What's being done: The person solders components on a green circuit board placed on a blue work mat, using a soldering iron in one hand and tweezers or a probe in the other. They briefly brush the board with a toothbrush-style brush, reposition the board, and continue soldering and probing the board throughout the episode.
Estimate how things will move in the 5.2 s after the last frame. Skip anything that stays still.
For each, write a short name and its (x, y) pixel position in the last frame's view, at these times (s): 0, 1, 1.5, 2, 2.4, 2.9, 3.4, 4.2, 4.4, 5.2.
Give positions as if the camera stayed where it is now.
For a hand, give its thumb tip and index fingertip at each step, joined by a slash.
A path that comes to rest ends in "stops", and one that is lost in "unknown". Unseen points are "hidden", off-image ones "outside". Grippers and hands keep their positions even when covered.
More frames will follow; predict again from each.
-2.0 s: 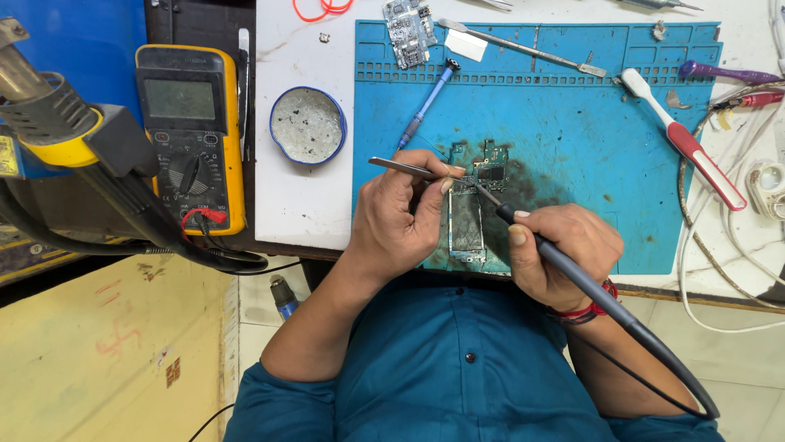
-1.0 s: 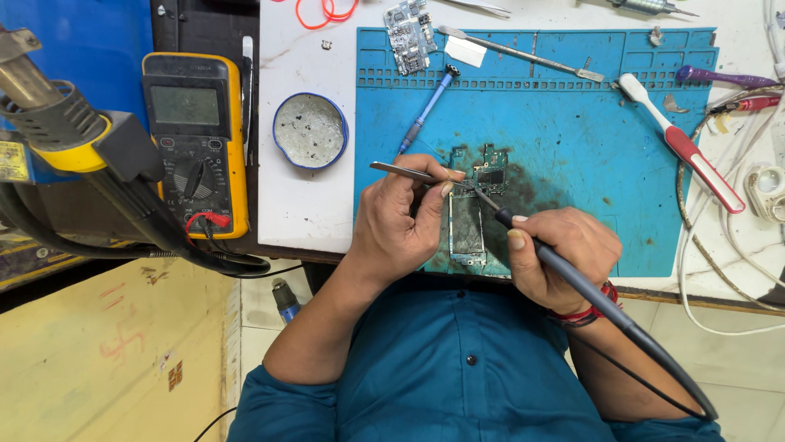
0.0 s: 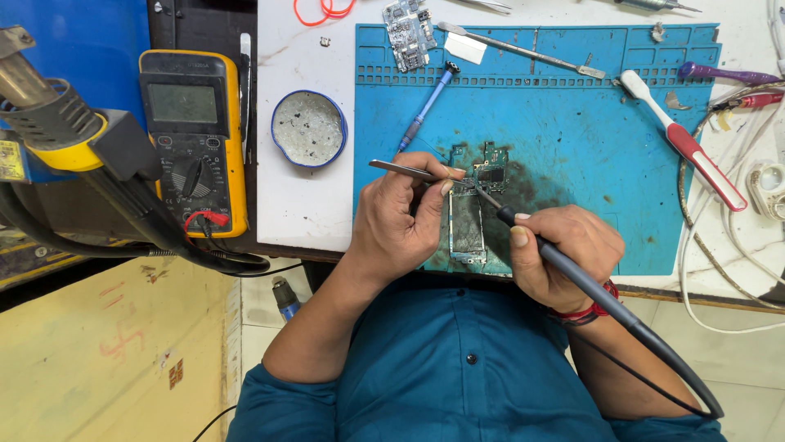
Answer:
dark grey soldering iron: (561, 260) (561, 261) (565, 262) (598, 249) (598, 250) (597, 252) (598, 250) (562, 257) stops
right hand: (515, 221)/(526, 220) (517, 219)/(529, 219) (526, 221)/(537, 217) (560, 208)/(570, 218) (559, 206)/(570, 219) (558, 206)/(569, 219) (559, 207)/(569, 216) (520, 215)/(531, 220) stops

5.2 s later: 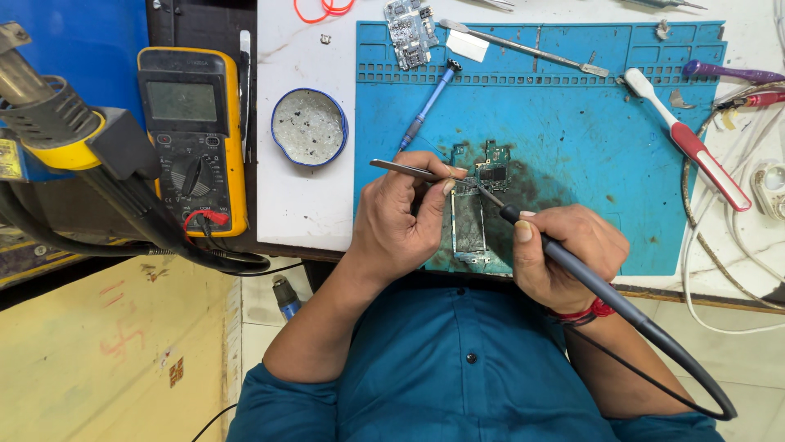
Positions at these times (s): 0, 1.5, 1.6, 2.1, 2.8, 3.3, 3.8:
dark grey soldering iron: (565, 258) (564, 259) (566, 258) (563, 258) (542, 254) (535, 244) (540, 241)
metal tweezers: (417, 173) (417, 172) (416, 173) (416, 173) (387, 167) stops
left hand: (447, 180)/(440, 168) (447, 180)/(441, 168) (447, 180)/(441, 168) (446, 181)/(439, 169) (419, 169)/(410, 158) stops
right hand: (521, 215)/(532, 220) (522, 216)/(532, 220) (522, 215)/(532, 219) (521, 216)/(531, 217) (495, 215)/(509, 211) (484, 212)/(503, 202) (486, 209)/(504, 201)

